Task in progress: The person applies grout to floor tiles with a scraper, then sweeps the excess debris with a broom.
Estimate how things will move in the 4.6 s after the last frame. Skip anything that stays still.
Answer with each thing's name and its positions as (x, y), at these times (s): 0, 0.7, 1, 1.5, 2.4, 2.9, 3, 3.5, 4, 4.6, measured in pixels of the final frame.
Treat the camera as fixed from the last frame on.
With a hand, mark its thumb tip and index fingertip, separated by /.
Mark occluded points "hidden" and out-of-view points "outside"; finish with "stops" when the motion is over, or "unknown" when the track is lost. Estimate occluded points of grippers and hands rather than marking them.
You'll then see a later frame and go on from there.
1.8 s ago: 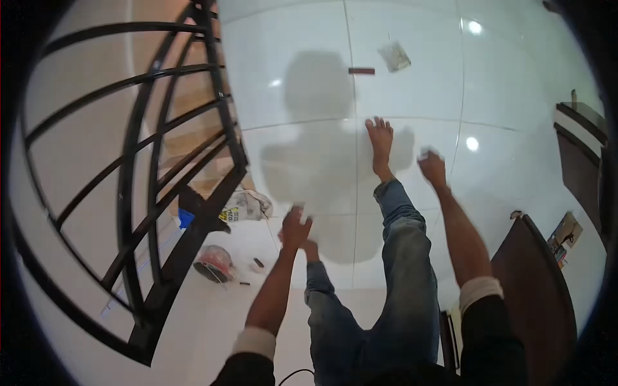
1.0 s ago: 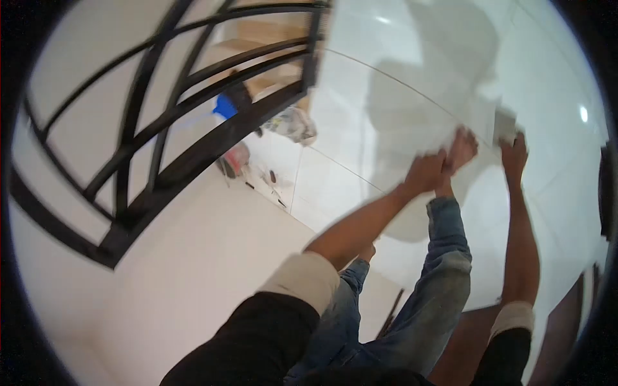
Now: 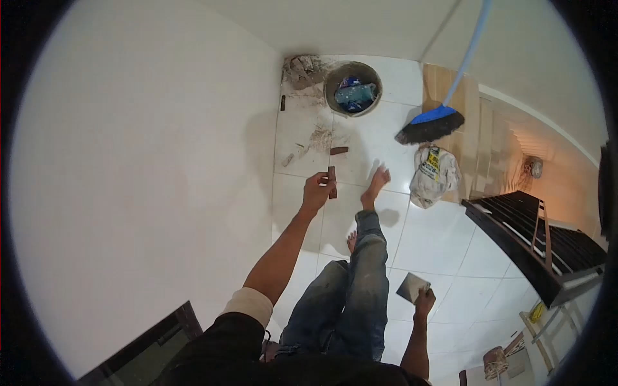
flat metal scraper: (412, 288) (355, 128) (360, 124) (382, 103) (338, 69) (327, 70) (332, 67) (391, 61) (314, 60) (323, 65)
reddish-brown rectangular strip: (332, 182) (341, 88) hidden hidden hidden hidden hidden hidden hidden hidden
dirty red bucket: (352, 89) (352, 89) (352, 89) (367, 76) (372, 75) stops
crumpled clear plastic wrap: (304, 70) (304, 70) (304, 70) (304, 70) (308, 66) (317, 64) (318, 60) (368, 60) (363, 75) (363, 75)
left hand: (335, 184)/(332, 177) (340, 83)/(335, 83) (325, 93)/(312, 88) (345, 83)/(337, 81) (306, 67)/(299, 57) (314, 71)/(308, 66) (314, 69)/(310, 63) (359, 66)/(357, 62) (291, 76)/(284, 71) (307, 91)/(300, 81)
right hand: (421, 289)/(422, 293) (370, 130)/(367, 131) (363, 125)/(361, 123) (383, 107)/(384, 105) (332, 65)/(337, 66) (318, 71)/(317, 72) (320, 69)/(320, 70) (372, 65)/(380, 67) (309, 67)/(312, 63) (317, 64)/(316, 61)

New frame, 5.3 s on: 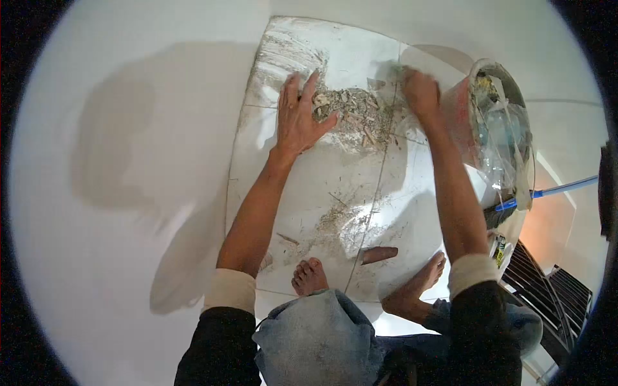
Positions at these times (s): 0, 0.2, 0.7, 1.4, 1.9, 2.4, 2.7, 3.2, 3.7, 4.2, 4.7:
flat metal scraper: (391, 77) (373, 106) (386, 120) (555, 125) (413, 59) (279, 32) (293, 107) (327, 125) (371, 114) (464, 114) (400, 154)
pile of grout debris: (350, 110) (359, 114) (364, 116) (533, 111) (357, 118) (357, 118) (368, 116) (353, 135) (354, 154) (354, 157) (381, 167)
small grey scrap: (265, 262) (265, 262) (265, 262) (265, 262) (265, 262) (265, 262) (274, 235) (306, 207) (345, 171) (327, 153) (374, 167)
left hand: (335, 115)/(316, 74) (352, 118)/(344, 81) (376, 124)/(375, 103) (565, 125)/(562, 97) (289, 212)/(277, 199) (276, 278)/(244, 273) (286, 244)/(246, 231) (337, 175)/(293, 137) (355, 175)/(324, 126) (339, 158)/(314, 112) (386, 173)/(376, 125)
right hand: (408, 80)/(405, 72) (392, 114)/(391, 105) (381, 124)/(377, 124) (553, 125)/(544, 125) (440, 74)/(440, 65) (293, 34)/(289, 31) (309, 100)/(298, 96) (347, 117)/(336, 108) (393, 125)/(384, 111) (454, 124)/(459, 112) (425, 161)/(416, 145)

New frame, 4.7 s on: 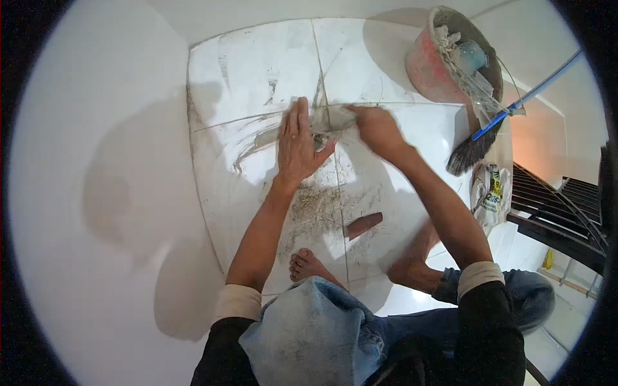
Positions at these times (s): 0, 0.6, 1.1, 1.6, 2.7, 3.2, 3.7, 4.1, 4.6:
flat metal scraper: (338, 117) (323, 83) (325, 72) (325, 32) (383, 55) (322, 103) (271, 91) (264, 67) (229, 49)
pile of grout debris: (323, 137) (306, 135) (306, 135) (306, 135) (306, 135) (307, 140) (303, 131) stops
small grey scrap: (320, 141) (312, 151) stops
left hand: (330, 141)/(298, 101) (285, 146)/(244, 124) (282, 137)/(245, 120) (282, 137)/(245, 120) (282, 138)/(251, 119) (282, 139)/(246, 120) (277, 141)/(240, 124) stops
right hand: (365, 113)/(351, 102) (347, 87)/(335, 80) (342, 72)/(331, 64) (347, 38)/(332, 34) (391, 71)/(388, 64) (343, 95)/(333, 85) (288, 86)/(274, 79) (277, 68)/(269, 64) (242, 47)/(240, 46)

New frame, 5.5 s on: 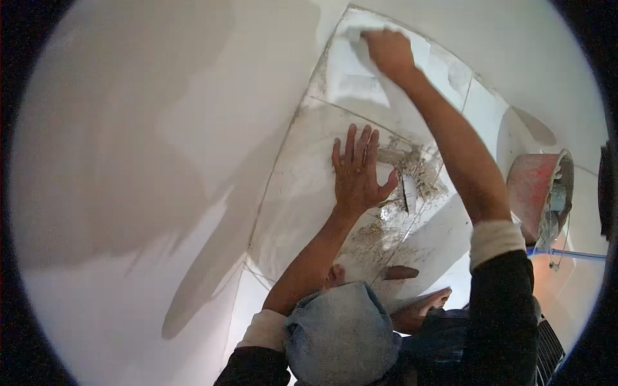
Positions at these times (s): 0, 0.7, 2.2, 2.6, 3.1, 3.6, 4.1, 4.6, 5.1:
flat metal scraper: (354, 36) (361, 24) (454, 124) (470, 125) (477, 138) (422, 231) (446, 203) (380, 35) (360, 12)
small grey scrap: (409, 193) (409, 193) (409, 193) (409, 193) (409, 193) (396, 184) (401, 217) stops
left hand: (394, 169)/(373, 131) (392, 173)/(377, 135) (391, 169)/(378, 133) (392, 170)/(380, 134) (393, 171)/(386, 138) (405, 194)/(412, 167) (374, 214)/(367, 188) (312, 218)/(284, 199) (317, 213)/(286, 193)
right hand: (369, 54)/(365, 48) (377, 44)/(378, 43) (468, 135)/(462, 115) (483, 138)/(477, 120) (480, 167)/(476, 149) (439, 242)/(438, 225) (450, 219)/(447, 204) (394, 47)/(389, 35) (370, 17)/(369, 13)

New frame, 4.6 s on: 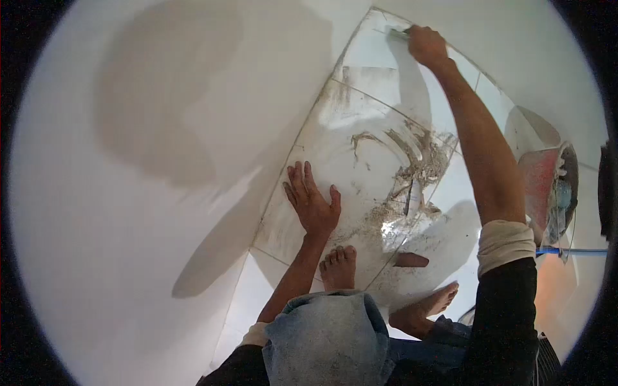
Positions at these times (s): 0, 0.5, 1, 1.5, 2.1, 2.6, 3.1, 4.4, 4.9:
flat metal scraper: (398, 35) (381, 15) (364, 44) (381, 14) (415, 24) (374, 63) (384, 87) (434, 115) (439, 111)
right hand: (410, 44)/(406, 35) (390, 20)/(389, 17) (378, 40)/(379, 38) (398, 27)/(398, 27) (422, 38)/(421, 35) (389, 67)/(388, 63) (389, 87)/(399, 72) (441, 126)/(453, 111) (445, 121)/(454, 100)

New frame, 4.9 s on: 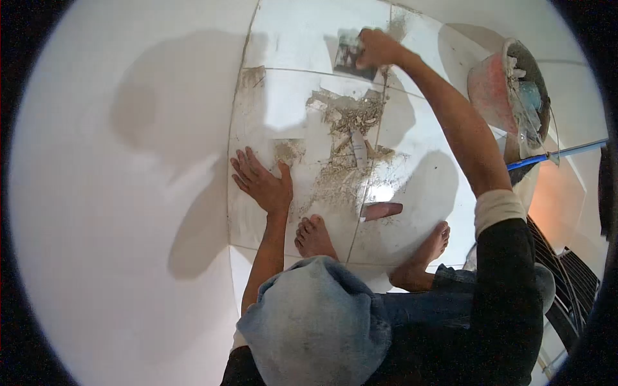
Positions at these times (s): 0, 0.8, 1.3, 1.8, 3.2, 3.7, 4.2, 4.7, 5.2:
flat metal scraper: (353, 55) (361, 75) (488, 162) (568, 194) outside outside outside outside outside
dirty red bucket: (509, 96) (509, 96) (509, 96) (508, 94) outside outside outside outside outside
crumpled clear plastic wrap: (523, 106) (523, 106) (523, 106) (523, 106) outside outside outside outside outside
blue broom with black bristles: (521, 166) (521, 166) (521, 166) (540, 168) (293, 356) (333, 260) (305, 355) (290, 354) outside
left hand: (279, 161)/(247, 148) (281, 161)/(249, 145) (483, 178)/(472, 160) (568, 180)/(564, 173) outside outside outside outside outside
right hand: (362, 62)/(366, 39) (368, 84)/(370, 68) (499, 191)/(495, 178) unknown

